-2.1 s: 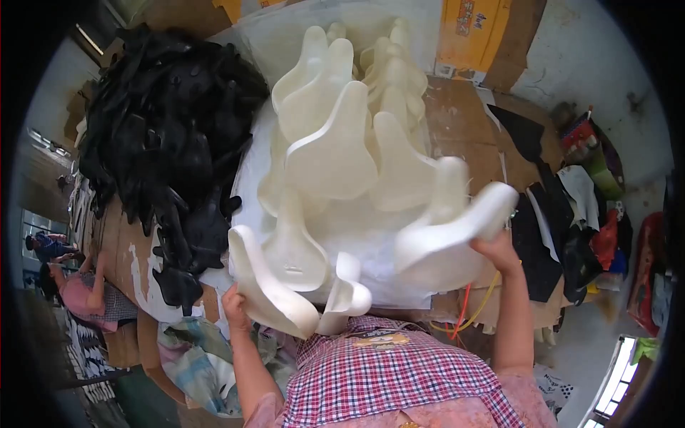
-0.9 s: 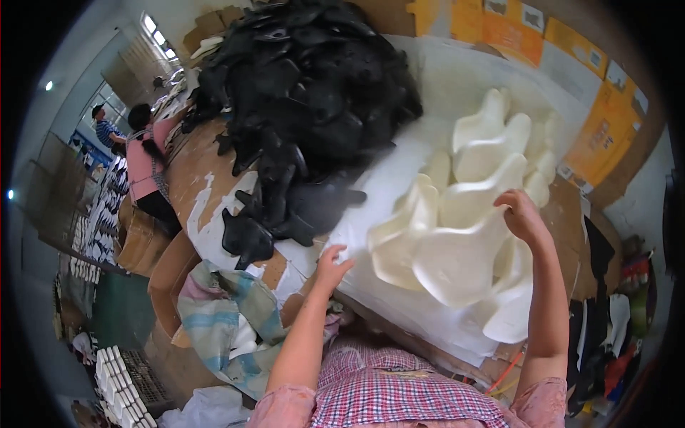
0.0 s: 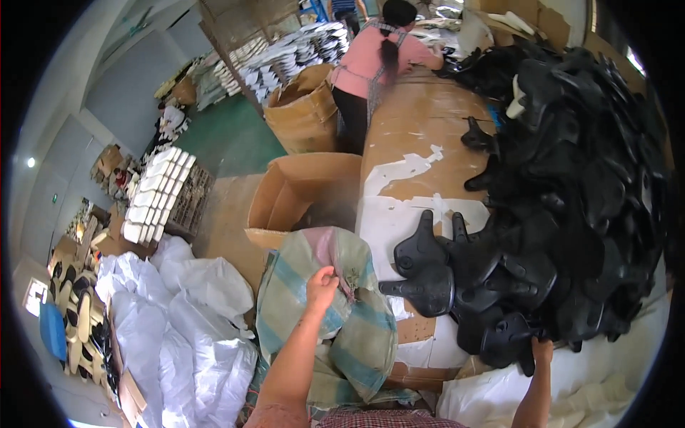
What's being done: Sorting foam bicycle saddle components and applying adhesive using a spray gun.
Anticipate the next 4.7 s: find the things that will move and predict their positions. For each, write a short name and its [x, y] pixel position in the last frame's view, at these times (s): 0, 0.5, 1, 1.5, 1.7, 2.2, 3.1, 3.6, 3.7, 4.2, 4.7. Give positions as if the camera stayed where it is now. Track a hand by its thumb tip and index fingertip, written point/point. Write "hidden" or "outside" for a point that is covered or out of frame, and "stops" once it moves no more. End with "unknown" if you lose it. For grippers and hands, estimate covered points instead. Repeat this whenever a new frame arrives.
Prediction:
green striped woven sack: [326, 310] [327, 306] [312, 310] [312, 304] [312, 302] [319, 303] [306, 308] [312, 326] [310, 332] [308, 330] [241, 376]
black plastic saddle shell: [503, 340] [507, 341] [470, 329] [380, 209] [319, 195] hidden hidden hidden hidden hidden hidden
left hand: [338, 279]/[332, 268] [369, 300]/[365, 299] [342, 330]/[335, 335] [349, 324]/[341, 331] [351, 324]/[345, 329] [364, 325]/[361, 320] [330, 351]/[337, 347] [292, 413]/[289, 421] [292, 411]/[290, 423] [292, 408]/[296, 403] [225, 417]/[230, 408]
right hand: [536, 337]/[540, 340] [531, 343]/[541, 339] [495, 333]/[499, 328] [400, 221]/[404, 222] [338, 178]/[341, 187] [350, 117]/[326, 119] [321, 202]/[321, 212] [359, 326]/[374, 292] [371, 332]/[386, 309] [323, 345]/[323, 340] [263, 390]/[254, 383]

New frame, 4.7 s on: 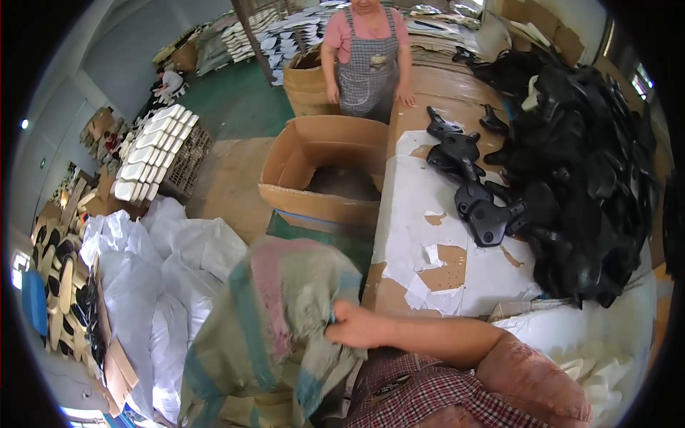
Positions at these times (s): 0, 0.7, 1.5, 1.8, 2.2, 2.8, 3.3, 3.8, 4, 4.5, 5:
green striped woven sack: [276, 332] [345, 305] [350, 311] stops
black plastic saddle shell: [492, 221] [492, 221] [492, 221] [492, 221] [492, 221] [492, 221] [474, 211] hidden hidden hidden hidden
black plastic saddle shell: [473, 197] [473, 197] [473, 197] [473, 197] [473, 197] [473, 197] [456, 190] hidden hidden hidden hidden
bunch of black saddle shells: hidden hidden hidden hidden hidden hidden hidden [592, 242] [592, 242] [573, 269] [410, 165]
left hand: [258, 386]/[262, 374] [294, 328]/[288, 329] [329, 297]/[321, 292] [330, 280]/[322, 274] [369, 249]/[362, 244] [399, 247]/[393, 246] [443, 219]/[439, 228] [390, 168]/[383, 170] [505, 188]/[499, 189] [566, 242]/[555, 233] [368, 148]/[368, 156]
right hand: [327, 336]/[311, 331] [427, 229]/[414, 221] [443, 298]/[439, 294] [454, 306]/[452, 302] [520, 300]/[516, 299] [517, 250]/[513, 254] [473, 207]/[486, 199] [489, 164]/[492, 153] [624, 275]/[624, 275] [574, 299]/[566, 289] [421, 176]/[419, 170]

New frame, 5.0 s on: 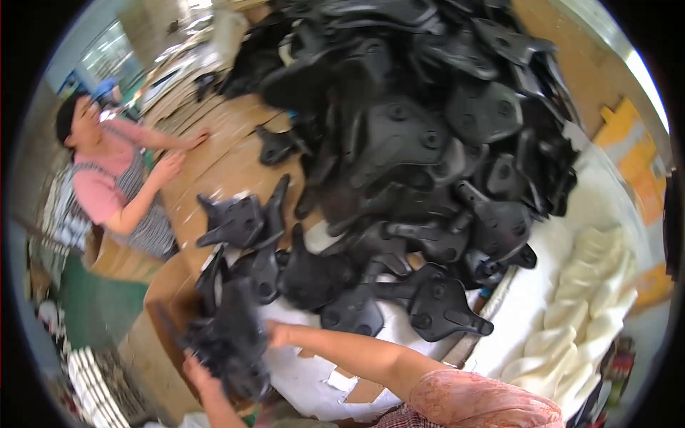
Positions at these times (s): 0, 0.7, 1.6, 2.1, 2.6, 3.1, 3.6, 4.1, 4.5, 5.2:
bunch of black saddle shells: hidden hidden [512, 200] [504, 190] [341, 235] hidden hidden hidden hidden hidden
bunch of black saddle shells: hidden hidden hidden hidden hidden [460, 185] [438, 220] [286, 265] [352, 295] [353, 314]
left hand: [190, 347]/[198, 344] [376, 204]/[377, 164] [314, 238]/[308, 228] [460, 176]/[453, 176] [290, 251]/[302, 245] [316, 205]/[307, 186] [428, 243]/[415, 235] [274, 319]/[272, 313] [309, 393]/[319, 400] [372, 362]/[367, 356]
right hand: [249, 353]/[242, 334] [455, 154]/[456, 141] [562, 213]/[567, 208] [536, 172]/[536, 159] [412, 236]/[411, 218] [506, 222]/[524, 195] [499, 214]/[502, 201] [335, 297]/[323, 272] [498, 247]/[494, 257] [443, 257]/[446, 234]

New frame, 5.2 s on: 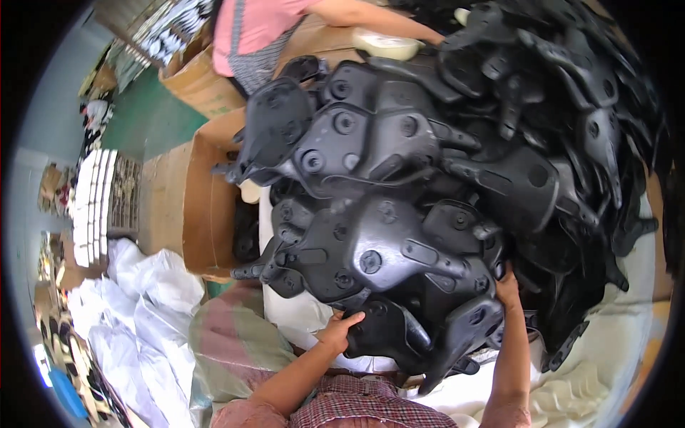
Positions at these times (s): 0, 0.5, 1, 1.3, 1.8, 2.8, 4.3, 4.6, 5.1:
bunch of black saddle shells: [385, 262] [334, 220] [234, 212] hidden hidden hidden hidden hidden hidden
bunch of black saddle shells: hidden hidden [349, 325] [351, 330] [364, 335] hidden hidden hidden hidden
bunch of black saddle shells: hidden hidden hidden hidden hidden [623, 197] [623, 197] [600, 191] [564, 177]
left hand: [369, 317]/[368, 308] [282, 255]/[285, 251] [291, 275]/[291, 276] [297, 303]/[282, 290] [331, 327]/[341, 331] [485, 192]/[479, 155] [517, 129]/[508, 130] [580, 142]/[567, 141] [538, 151]/[532, 148]
right hand: [495, 277]/[510, 259] [367, 192]/[370, 192] [326, 201]/[323, 186] [473, 345]/[474, 351] [437, 345]/[452, 343] [596, 303]/[595, 310] [611, 266]/[606, 269] [620, 236]/[617, 250] [555, 228]/[553, 221]

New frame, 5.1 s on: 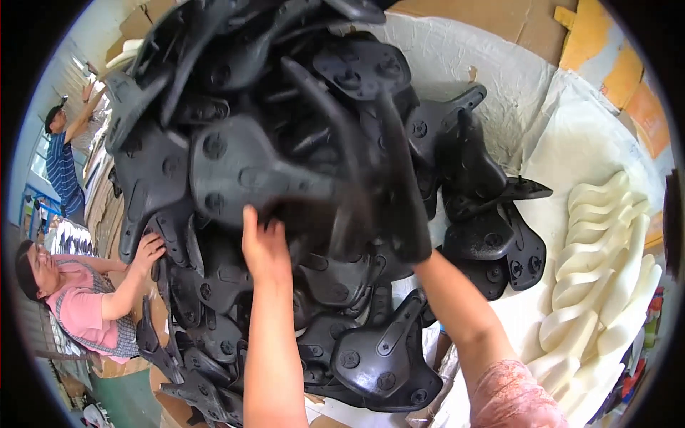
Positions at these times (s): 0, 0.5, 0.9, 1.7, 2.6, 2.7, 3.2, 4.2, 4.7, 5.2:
bunch of black saddle shells: [305, 177] [216, 375] [212, 397] hidden hidden hidden hidden hidden hidden hidden
bunch of black saddle shells: hidden hidden [260, 145] [260, 228] [211, 391] [211, 399] [219, 424] [219, 424] hidden hidden
left hand: [255, 205]/[264, 197] [181, 397]/[185, 391] [150, 367]/[135, 361] [238, 305]/[236, 294] outside outside outside outside outside [228, 358]/[224, 349]
right hand: [389, 188]/[383, 182] [227, 366]/[230, 340] [293, 424]/[277, 413] [315, 207]/[318, 179] [227, 392]/[216, 382] [221, 403]/[210, 396] [417, 399]/[433, 397] outside/[195, 417] outside [518, 186]/[531, 185]

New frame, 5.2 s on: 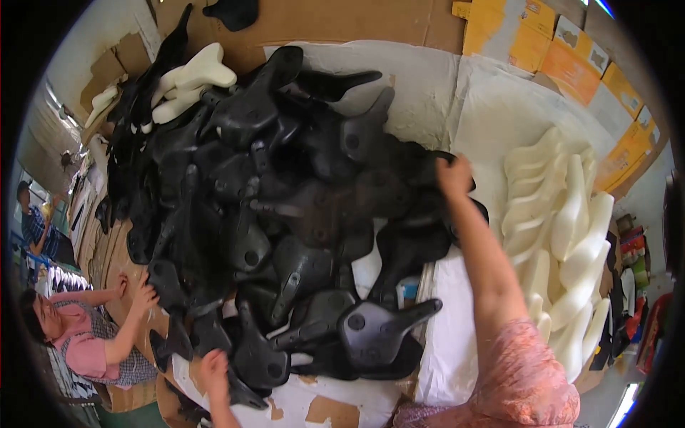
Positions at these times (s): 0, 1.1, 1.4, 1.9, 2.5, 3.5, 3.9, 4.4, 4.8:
bunch of black saddle shells: [342, 203] [354, 216] [356, 218] [260, 286] hidden hidden hidden hidden hidden
bunch of black saddle shells: hidden hidden hidden hidden hidden [302, 195] [314, 190] [302, 198] [255, 260]
left hand: [221, 359]/[216, 353] [323, 178]/[296, 174] [313, 207]/[297, 214] [236, 303]/[230, 298] [311, 213]/[320, 177] [165, 287]/[159, 269] [280, 208]/[282, 169] [253, 212]/[263, 189] [214, 328]/[216, 302]
right hand: [439, 162]/[452, 160] [407, 230]/[414, 229] [408, 171]/[411, 151] [300, 290]/[298, 270] [404, 154]/[407, 161] [382, 178]/[383, 182] [356, 165]/[362, 171] [360, 172]/[372, 173] [323, 226]/[336, 226]

